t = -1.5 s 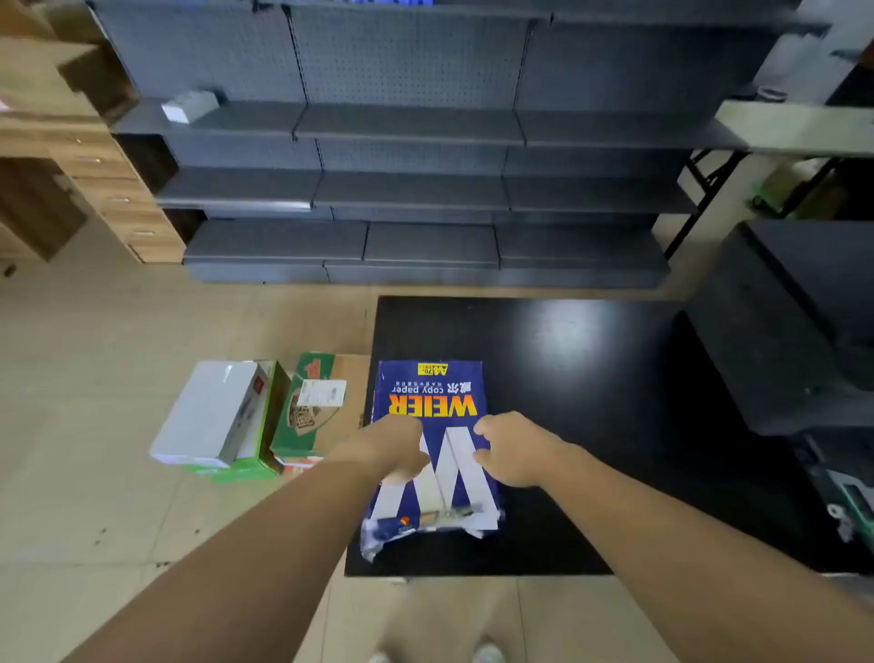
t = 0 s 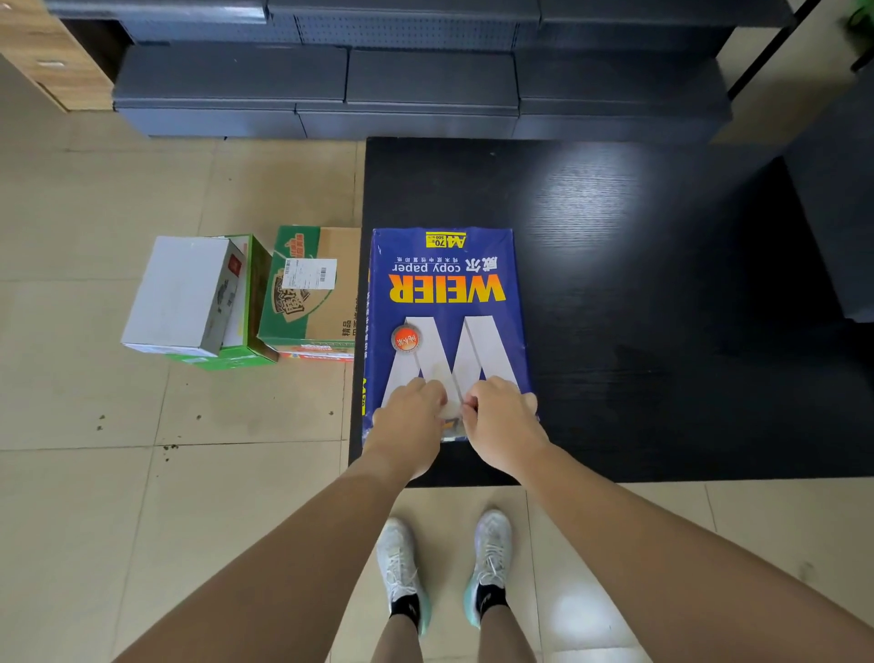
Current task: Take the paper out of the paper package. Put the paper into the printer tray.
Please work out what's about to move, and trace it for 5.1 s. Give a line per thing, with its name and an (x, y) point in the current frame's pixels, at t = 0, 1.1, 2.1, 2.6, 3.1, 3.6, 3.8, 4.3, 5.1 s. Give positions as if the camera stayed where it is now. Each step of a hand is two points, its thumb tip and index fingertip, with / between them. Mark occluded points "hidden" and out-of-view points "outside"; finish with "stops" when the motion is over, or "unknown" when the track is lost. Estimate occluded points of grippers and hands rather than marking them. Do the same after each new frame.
stack of white paper sheets: hidden hidden hidden (487, 442) (478, 441) (480, 436) (473, 441) (453, 462) (457, 480)
left hand: (432, 416)/(441, 405) (450, 456)/(453, 465) (438, 460)/(435, 456) (453, 451)/(446, 426) (449, 449)/(446, 424) (447, 446)/(444, 421) (438, 456)/(438, 435) (392, 463)/(367, 489) (407, 483)/(402, 499)
right hand: (463, 400)/(465, 404) (472, 461)/(468, 470) (465, 473)/(475, 473) (529, 432)/(526, 446) (531, 419)/(526, 450) (522, 423)/(522, 441) (523, 439)/(522, 448) (513, 446)/(511, 457) (509, 476)/(504, 479)

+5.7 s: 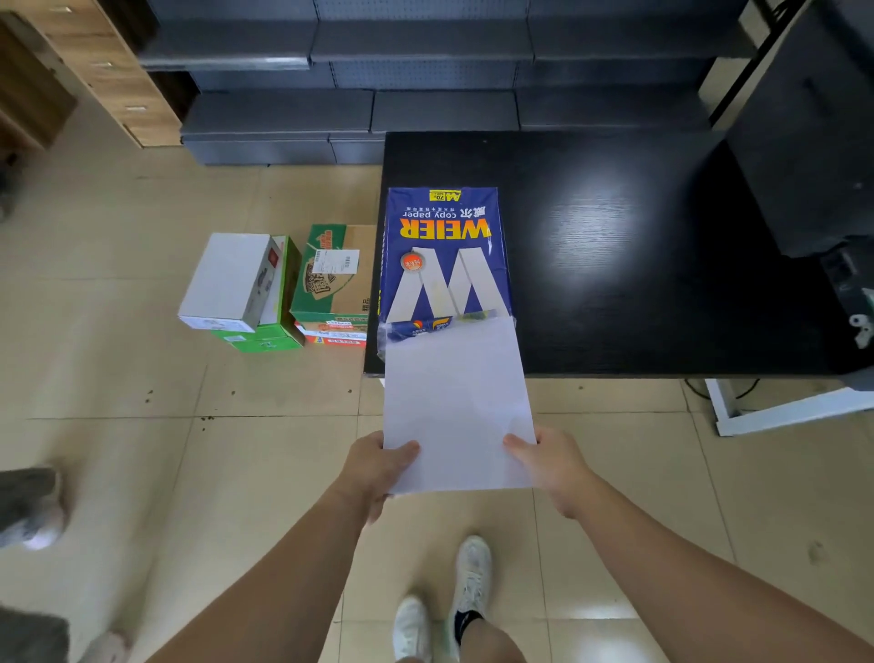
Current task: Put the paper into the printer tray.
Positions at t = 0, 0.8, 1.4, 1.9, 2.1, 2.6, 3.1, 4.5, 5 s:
stack of white paper sheets: (456, 407) (495, 396) outside outside outside hidden outside outside outside
left hand: (418, 446)/(414, 442) (417, 479)/(424, 462) (788, 432)/(796, 425) outside outside outside outside outside outside
right hand: (509, 439)/(504, 445) (570, 494)/(556, 496) outside outside outside unknown

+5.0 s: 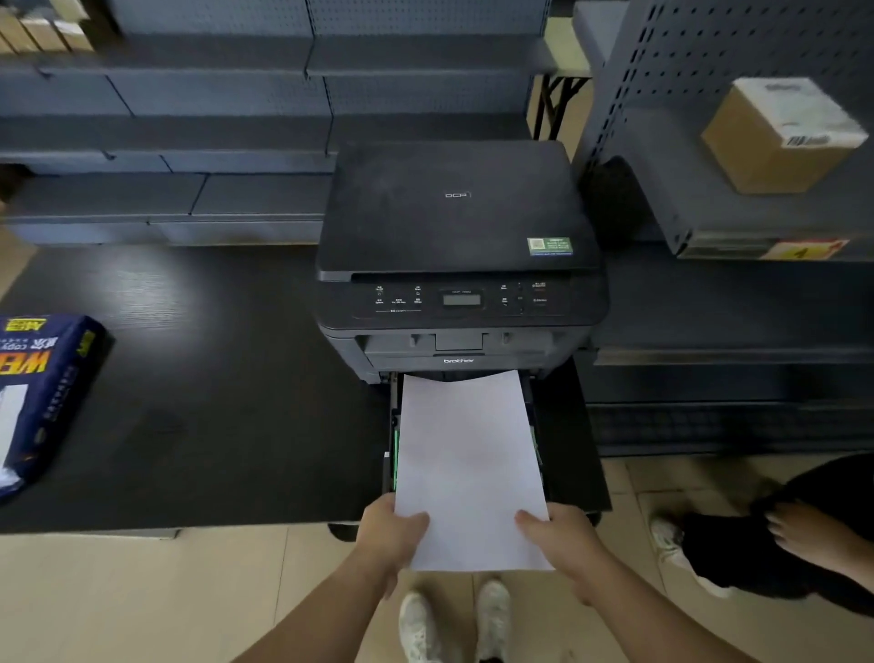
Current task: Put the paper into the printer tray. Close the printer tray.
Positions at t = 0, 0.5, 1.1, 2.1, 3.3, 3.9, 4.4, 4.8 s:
stack of white paper sheets: (468, 472) (470, 442) (465, 431) stops
left hand: (421, 520)/(423, 509) (425, 477)/(427, 469) (426, 453)/(422, 447) (410, 479)/(405, 461) (396, 463)/(396, 461) (395, 464)/(397, 461) (394, 463)/(395, 462) (405, 458)/(394, 454)
right hand: (519, 516)/(517, 515) (514, 474)/(512, 479) (506, 446)/(504, 453) (529, 490)/(524, 495) (539, 468)/(545, 479) (536, 467)/(544, 478) (534, 466)/(541, 478) (528, 464)/(542, 465)

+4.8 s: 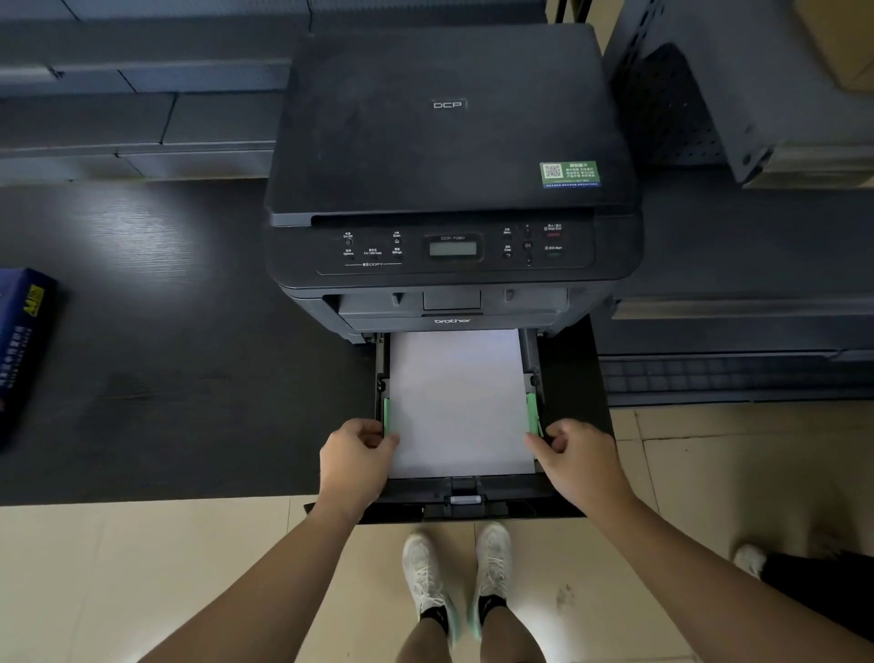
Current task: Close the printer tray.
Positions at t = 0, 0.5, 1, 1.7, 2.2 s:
black printer paper tray: (460, 428) (460, 427) (461, 415) (457, 374) (453, 343)
left hand: (391, 432)/(380, 426) (377, 535)/(348, 476) (363, 516)/(344, 480) (368, 419)/(320, 386) (371, 341)/(347, 323)
right hand: (530, 437)/(546, 437) (555, 525)/(569, 471) (561, 509)/(582, 450) (540, 423)/(578, 382) (533, 339)/(560, 316)

